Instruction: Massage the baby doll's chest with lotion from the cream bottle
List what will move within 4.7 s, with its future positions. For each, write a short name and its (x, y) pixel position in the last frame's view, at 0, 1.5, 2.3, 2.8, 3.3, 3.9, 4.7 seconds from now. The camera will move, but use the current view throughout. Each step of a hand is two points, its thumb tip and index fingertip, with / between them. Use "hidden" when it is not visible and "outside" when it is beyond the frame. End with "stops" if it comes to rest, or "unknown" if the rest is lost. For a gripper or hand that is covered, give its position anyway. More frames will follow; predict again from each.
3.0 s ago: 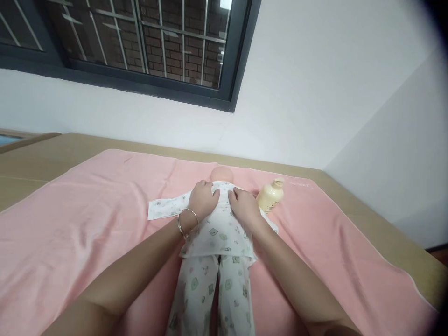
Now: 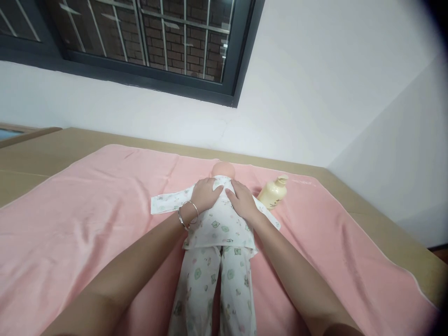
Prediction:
baby doll in white patterned pajamas: (221, 222) (221, 225) (222, 222) (221, 232) (221, 220) (220, 219) (214, 221)
left hand: (221, 185)/(218, 185) (219, 196)/(216, 203) (222, 190)/(220, 186) (223, 208)/(226, 202) (221, 191)/(216, 184) (222, 188)/(220, 179) (215, 180)/(214, 178)
right hand: (228, 189)/(227, 183) (227, 205)/(226, 210) (228, 190)/(228, 181) (225, 209)/(222, 196) (231, 191)/(233, 184) (230, 190)/(231, 181) (220, 218)/(218, 197)

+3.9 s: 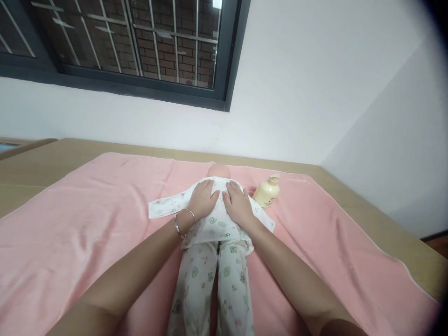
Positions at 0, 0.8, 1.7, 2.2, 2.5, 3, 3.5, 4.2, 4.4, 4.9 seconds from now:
baby doll in white patterned pajamas: (217, 220) (211, 223) (215, 224) (212, 228) (222, 205) (221, 216) (223, 238) stops
left hand: (217, 190)/(215, 182) (211, 183)/(210, 181) (202, 179)/(210, 178) (203, 181)/(211, 181) (204, 180)/(210, 181) (217, 169)/(221, 172) unknown
right hand: (225, 191)/(226, 183) (216, 219)/(214, 198) (212, 204)/(212, 187) (214, 213)/(215, 209) (218, 235)/(213, 229) (211, 252)/(206, 254) (273, 184)/(259, 179) (262, 180)/(260, 174) (233, 190)/(235, 167) (206, 276)/(224, 217)

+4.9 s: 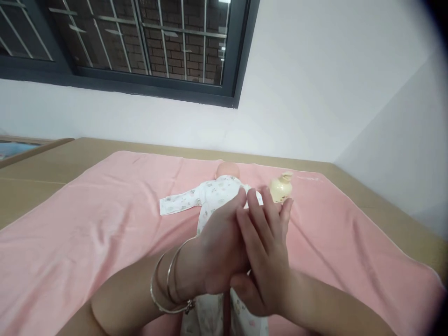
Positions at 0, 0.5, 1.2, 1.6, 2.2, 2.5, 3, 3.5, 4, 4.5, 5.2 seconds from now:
baby doll in white patterned pajamas: (217, 203) (217, 203) (217, 203) (217, 203) (217, 203) (217, 203) (226, 225) stops
left hand: (250, 187)/(281, 198) (278, 228)/(300, 216) (252, 190)/(291, 206) (243, 184)/(295, 208) unknown
right hand: (223, 273)/(242, 214) (257, 266)/(258, 206) (242, 242)/(246, 194) (236, 255)/(242, 205) (269, 203)/(252, 180) (232, 209)/(226, 189) (230, 192)/(233, 182) (230, 195)/(233, 183) (233, 191)/(236, 182) (236, 187)/(234, 182) (232, 200)/(228, 191)

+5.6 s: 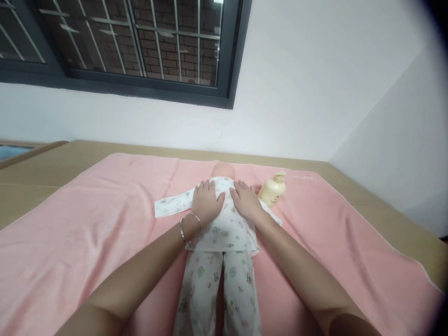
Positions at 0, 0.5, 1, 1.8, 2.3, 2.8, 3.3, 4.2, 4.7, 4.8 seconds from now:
right hand: (231, 189)/(232, 183) (231, 188)/(235, 182) (230, 191)/(230, 184) (231, 191)/(233, 184) (230, 192)/(231, 183) (228, 191)/(229, 182) (225, 196)/(225, 185) (229, 190)/(231, 183) stops

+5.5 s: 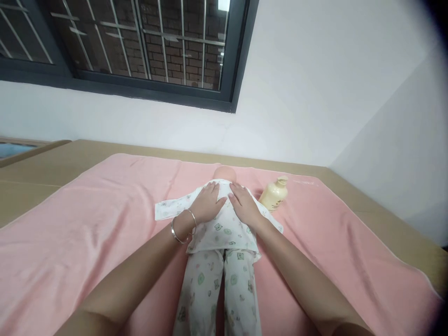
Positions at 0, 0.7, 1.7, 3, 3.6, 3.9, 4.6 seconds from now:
right hand: (230, 194)/(229, 185) (232, 193)/(231, 185) (229, 206)/(229, 193) (230, 197)/(236, 187) (229, 199)/(224, 191) (231, 195)/(231, 185) (229, 201)/(224, 197)

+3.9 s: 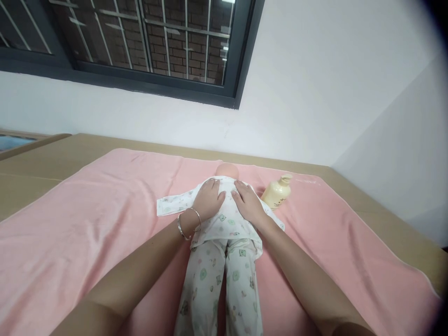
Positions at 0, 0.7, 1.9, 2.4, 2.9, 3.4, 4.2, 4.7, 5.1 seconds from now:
baby doll in white patterned pajamas: (226, 222) (226, 226) (226, 233) (226, 221) (226, 220) (222, 222) (217, 221) (222, 217) (225, 222)
left hand: (224, 191)/(222, 182) (222, 195)/(223, 197) (229, 204)/(233, 197) (227, 193)/(216, 180) (226, 193)/(218, 180) (218, 186)/(221, 182) (216, 185)/(221, 181) (217, 183)/(222, 179) (219, 180)/(223, 178)
right hand: (233, 192)/(233, 182) (232, 198)/(226, 194) (227, 209)/(221, 192) (233, 192)/(236, 181) (235, 192)/(238, 181) (226, 202)/(223, 186) (225, 224)/(225, 219) (244, 240)/(232, 244) (230, 270)/(221, 271)

